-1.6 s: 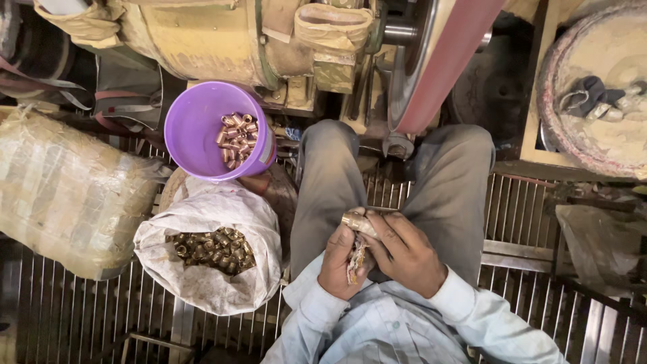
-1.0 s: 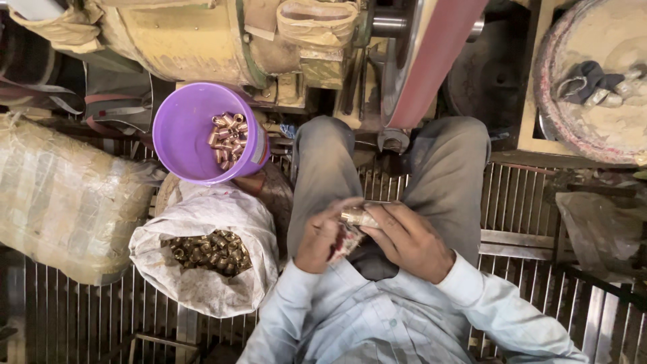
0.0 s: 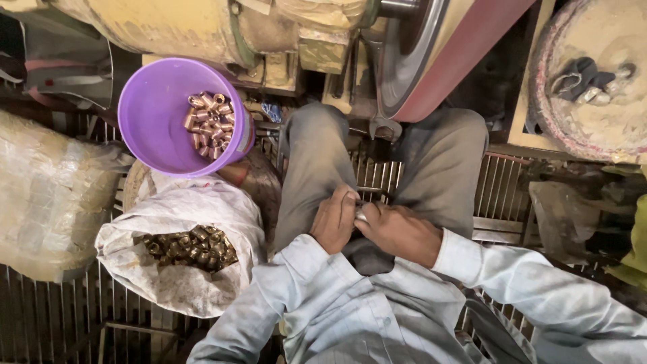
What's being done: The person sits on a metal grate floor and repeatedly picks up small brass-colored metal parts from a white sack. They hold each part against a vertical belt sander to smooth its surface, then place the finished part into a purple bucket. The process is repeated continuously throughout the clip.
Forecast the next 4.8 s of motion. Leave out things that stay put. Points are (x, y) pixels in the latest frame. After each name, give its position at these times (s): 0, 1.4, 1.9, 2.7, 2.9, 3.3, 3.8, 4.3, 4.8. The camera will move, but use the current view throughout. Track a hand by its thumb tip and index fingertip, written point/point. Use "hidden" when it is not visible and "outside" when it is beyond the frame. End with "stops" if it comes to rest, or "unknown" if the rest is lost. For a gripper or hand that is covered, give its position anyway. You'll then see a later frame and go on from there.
small brass fitting: hidden (377, 220) (375, 216) (388, 126) (384, 127) (384, 127) (387, 125) (389, 138) (393, 135)
tape-wrapped holder stick: (361, 214) (395, 226) (394, 219) (407, 131) (404, 130) (403, 129) (406, 129) (403, 142) (411, 140)
folded yellow and red pad: hidden (345, 208) (367, 216) (381, 140) (378, 140) (378, 140) (381, 139) (383, 145) (384, 145)
left hand: (349, 196)/(354, 193) (340, 211)/(343, 188) (375, 230)/(378, 202) (390, 136)/(394, 135) (386, 134)/(390, 134) (386, 133)/(389, 134) (388, 135)/(392, 135) (391, 146)/(396, 136) (394, 144)/(399, 137)
right hand: (358, 226)/(375, 216) (403, 231)/(394, 242) (398, 235)/(393, 209) (409, 135)/(408, 123) (406, 134)/(403, 123) (405, 133)/(403, 125) (408, 136)/(408, 124) (409, 140)/(405, 153) (412, 144)/(410, 136)

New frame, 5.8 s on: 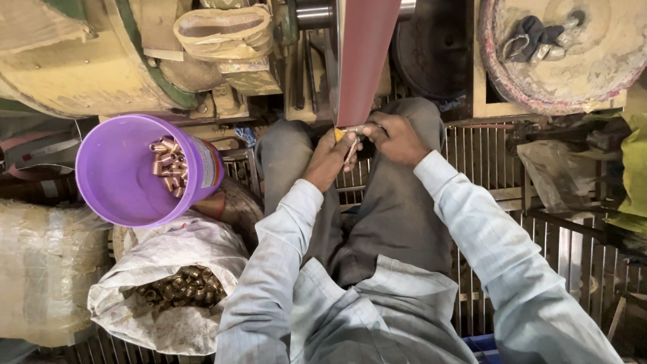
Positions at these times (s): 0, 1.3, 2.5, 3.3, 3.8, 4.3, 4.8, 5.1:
small brass fitting: (351, 129) (348, 130) (350, 129) (357, 155) (347, 128) stops
tape-wrapped holder stick: (364, 129) (364, 130) (364, 128) (378, 154) (363, 128) stops
folded yellow and red pad: (346, 143) (347, 144) (348, 141) (348, 160) (346, 142) stops
left hand: (352, 132)/(358, 136) (354, 137)/(359, 134) (356, 134)/(363, 131) (359, 168)/(361, 147) (354, 135)/(361, 131) stops
right hand: (366, 129)/(364, 126) (368, 135)/(365, 121) (370, 114)/(374, 136) (382, 164)/(385, 143) (369, 131)/(367, 119) (370, 129)/(368, 123) (369, 120)/(373, 136) (367, 113)/(375, 138)

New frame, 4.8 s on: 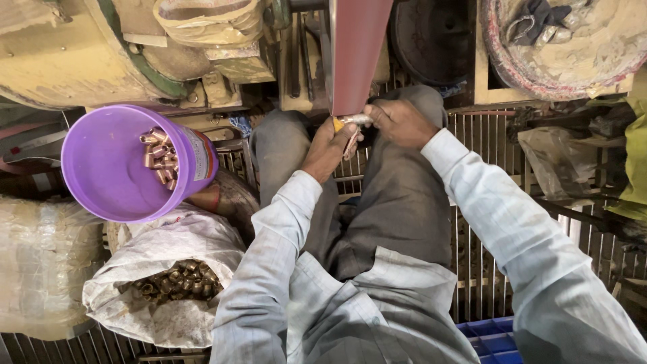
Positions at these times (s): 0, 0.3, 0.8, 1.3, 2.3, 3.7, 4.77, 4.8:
small brass fitting: (347, 119) (346, 119) (345, 140) (323, 222) hidden hidden hidden hidden
small brass fitting: hidden hidden hidden hidden hidden (208, 269) (312, 240) (312, 237)
tape-wrapped holder stick: (362, 119) (366, 118) (366, 140) (345, 225) (317, 236) (312, 241) (329, 243) (329, 239)
folded yellow and red pad: (345, 132) (344, 132) (340, 152) (314, 239) hidden (200, 290) (296, 255) (295, 252)
left hand: (353, 124)/(358, 123) (353, 124)/(359, 124) (350, 149)/(353, 138) (295, 229)/(327, 204) (101, 191)/(93, 187) (218, 275)/(200, 269) (314, 246)/(316, 227) (314, 244)/(316, 224)
right hand: (367, 108)/(371, 125) (365, 101)/(374, 127) (369, 126)/(379, 151) (356, 231)/(356, 227) (321, 250)/(328, 234) (313, 252)/(307, 233) (338, 251)/(331, 228) (339, 249)/(331, 227)

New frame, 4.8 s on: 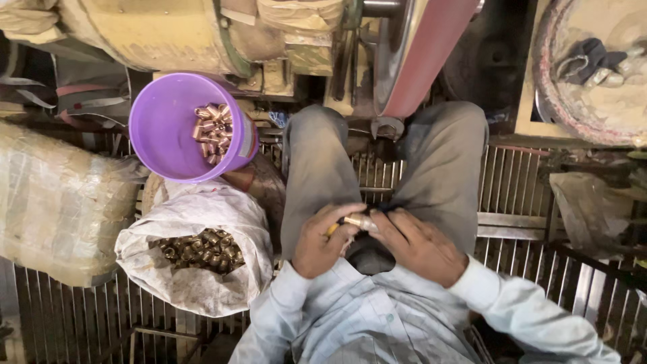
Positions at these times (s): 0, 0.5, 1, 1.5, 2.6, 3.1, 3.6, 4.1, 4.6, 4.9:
small brass fitting: (353, 219) (355, 207) (359, 209) (379, 208) (386, 165) (383, 167) (392, 142) (393, 119) stops
tape-wrapped holder stick: (369, 224) (371, 212) (370, 215) (400, 212) (403, 168) (398, 170) (408, 144) (409, 121) stops
folded yellow and red pad: (334, 231) (350, 227) (352, 219) (354, 211) (377, 175) (375, 178) (384, 150) (388, 131) stops
left hand: (352, 227)/(359, 209) (351, 212)/(361, 198) (356, 210)/(363, 198) (367, 217)/(360, 190) (383, 182)/(387, 156) (384, 176)/(382, 165) (389, 152)/(390, 143) (396, 126)/(403, 123) stops
right hand: (376, 237)/(375, 214) (372, 223)/(375, 210) (378, 207)/(373, 226) (401, 222)/(398, 204) (405, 180)/(405, 158) (401, 180)/(402, 159) (412, 152)/(414, 133) (415, 128)/(417, 115) (415, 125)/(415, 113) (417, 121)/(416, 118)

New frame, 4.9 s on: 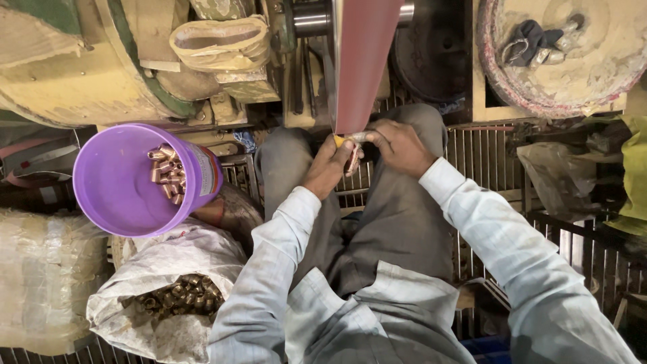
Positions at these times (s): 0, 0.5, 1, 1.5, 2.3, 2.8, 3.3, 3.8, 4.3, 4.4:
small brass fitting: (348, 136) (351, 139) (347, 139) (348, 136) (348, 136) (350, 136) (348, 141) (344, 136) (342, 153) (329, 179)
tape-wrapped holder stick: (361, 136) (370, 139) (363, 139) (363, 137) (362, 136) (366, 135) (367, 139) (362, 134) (360, 155) (347, 183)
folded yellow and red pad: (346, 149) (349, 151) (345, 151) (347, 148) (347, 148) (348, 148) (345, 150) (344, 148) (337, 162) (323, 187)
left hand: (349, 141)/(358, 140) (355, 144)/(363, 142) (352, 149)/(358, 140) (351, 145)/(360, 138) (351, 141)/(359, 137) (353, 140)/(361, 137) (352, 153)/(357, 138) (347, 141)/(356, 138) (346, 161)/(352, 149) (334, 188)/(339, 170)
right hand: (369, 134)/(369, 130) (371, 126)/(370, 141) (367, 148)/(363, 132) (372, 141)/(370, 131) (366, 126)/(374, 138) (365, 123)/(369, 138) (374, 147)/(370, 134) (368, 138)/(365, 128) (373, 146)/(376, 168) (362, 184)/(367, 200)

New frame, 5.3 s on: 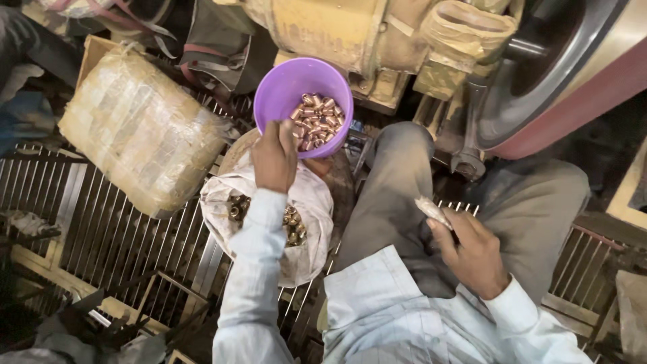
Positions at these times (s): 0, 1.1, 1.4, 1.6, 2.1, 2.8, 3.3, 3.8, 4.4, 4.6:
small brass fitting: hidden hidden hidden hidden (301, 211) (391, 229) (389, 226) (391, 226) stops
tape-wrapped holder stick: (433, 211) (427, 236) (424, 236) (421, 237) (418, 237) (408, 232) (403, 229) (400, 232) (409, 230) (413, 227)
folded yellow and red pad: hidden (239, 179) (253, 191) (266, 202) (293, 226) (376, 236) (378, 235) (386, 238) (388, 236) (381, 233)
left hand: (287, 123)/(285, 131) (244, 163)/(250, 174) (290, 216)/(280, 219) (286, 219)/(283, 220) (311, 218)/(302, 207) (393, 238)/(394, 219) (394, 238)/(396, 217) (395, 241)/(397, 225) (392, 237)/(395, 223) (395, 236)/(393, 216)
right hand: (432, 224)/(442, 211) (439, 247)/(421, 236) (435, 246)/(420, 238) (430, 249)/(418, 239) (424, 250)/(422, 228) (421, 249)/(417, 227) (419, 248)/(409, 224) (425, 246)/(410, 224) (404, 232)/(403, 225) (412, 233)/(408, 223)

